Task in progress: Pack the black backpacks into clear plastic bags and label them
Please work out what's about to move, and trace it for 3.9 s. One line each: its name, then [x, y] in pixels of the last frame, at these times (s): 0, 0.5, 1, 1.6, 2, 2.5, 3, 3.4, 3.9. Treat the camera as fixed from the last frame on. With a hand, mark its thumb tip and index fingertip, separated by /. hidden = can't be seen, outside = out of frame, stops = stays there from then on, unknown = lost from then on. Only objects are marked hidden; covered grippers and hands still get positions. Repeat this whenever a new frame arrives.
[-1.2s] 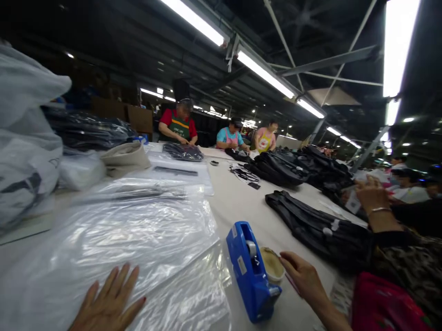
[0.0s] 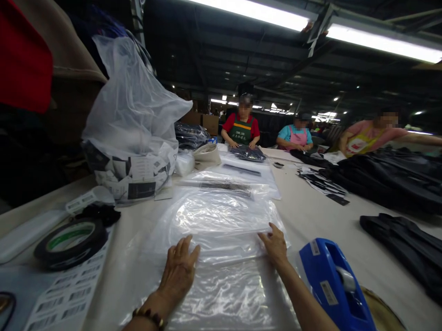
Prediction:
stack of clear plastic bags: [218, 253] [214, 249] [209, 253] [209, 235] [214, 232] [207, 243] [203, 246] [204, 245] [210, 239]
left hand: [185, 261]/[199, 248] [188, 254]/[202, 239] [191, 245]/[201, 238] [196, 263]/[209, 252] [199, 262]/[209, 255] [202, 266]/[208, 270] [207, 318]/[213, 274] [204, 299]/[215, 287] [209, 254]/[211, 258]
right hand: [262, 231]/[268, 222] [261, 220]/[263, 217] [255, 246]/[260, 236] [235, 265]/[224, 251] unknown

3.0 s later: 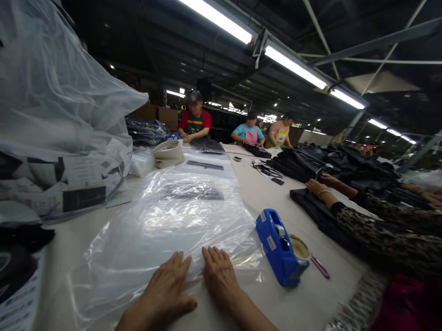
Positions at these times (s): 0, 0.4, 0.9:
stack of clear plastic bags: [176, 239] [177, 236] [183, 228]
left hand: [186, 298]/[187, 262] [182, 283]/[191, 272] [183, 244]/[184, 248]
right hand: [211, 270]/[202, 250] [208, 274]/[203, 250] [228, 248]/[219, 227]

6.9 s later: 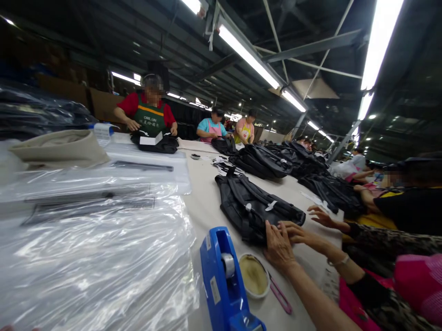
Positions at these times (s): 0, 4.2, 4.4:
right hand: [268, 244]/[268, 221] outside outside/[140, 319]

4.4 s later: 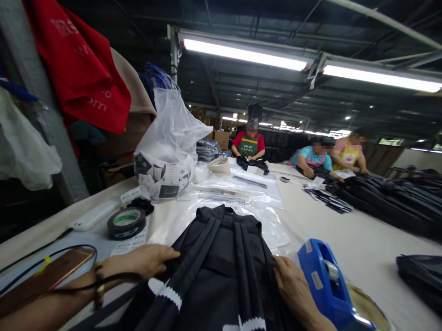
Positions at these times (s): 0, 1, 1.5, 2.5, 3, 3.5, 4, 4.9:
black backpack: [215, 274] [221, 236] [227, 229] [229, 231] [224, 237] [223, 245] [225, 241] [227, 238]
black hang tag: hidden hidden [230, 186] [248, 201] [242, 210] [236, 221] [245, 215] [241, 221]
right hand: [276, 267]/[270, 258] [234, 220]/[234, 213] [238, 208]/[238, 206] [245, 202]/[242, 204] [244, 212]/[245, 208] [239, 221]/[240, 232] [248, 219]/[246, 224] [244, 224]/[244, 233]

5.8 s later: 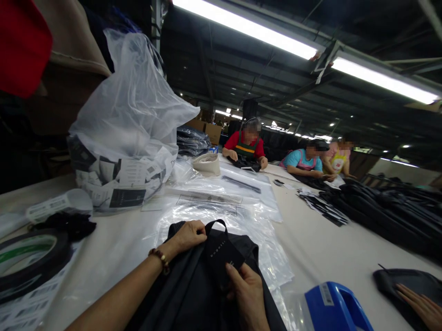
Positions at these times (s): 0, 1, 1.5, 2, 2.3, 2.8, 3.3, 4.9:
black backpack: [200, 287] hidden hidden [214, 281] [206, 292] [205, 298] [202, 302] [206, 286]
black hang tag: [225, 260] [217, 264] [219, 265] [221, 267] [219, 271] [220, 275] [219, 274] [213, 279]
right hand: [226, 262]/[223, 267] [219, 271]/[224, 267] unknown

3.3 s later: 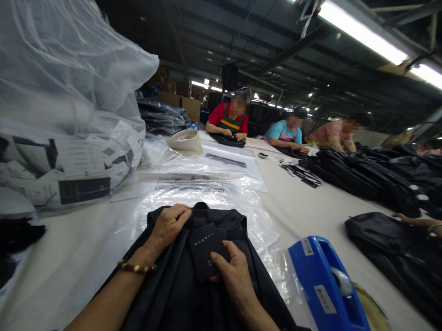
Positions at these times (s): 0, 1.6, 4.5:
black backpack: [193, 280] [196, 264] [205, 258]
black hang tag: [209, 251] [202, 257] [188, 263]
right hand: [211, 251]/[213, 249] [205, 269]/[208, 242] [183, 289]/[189, 288]

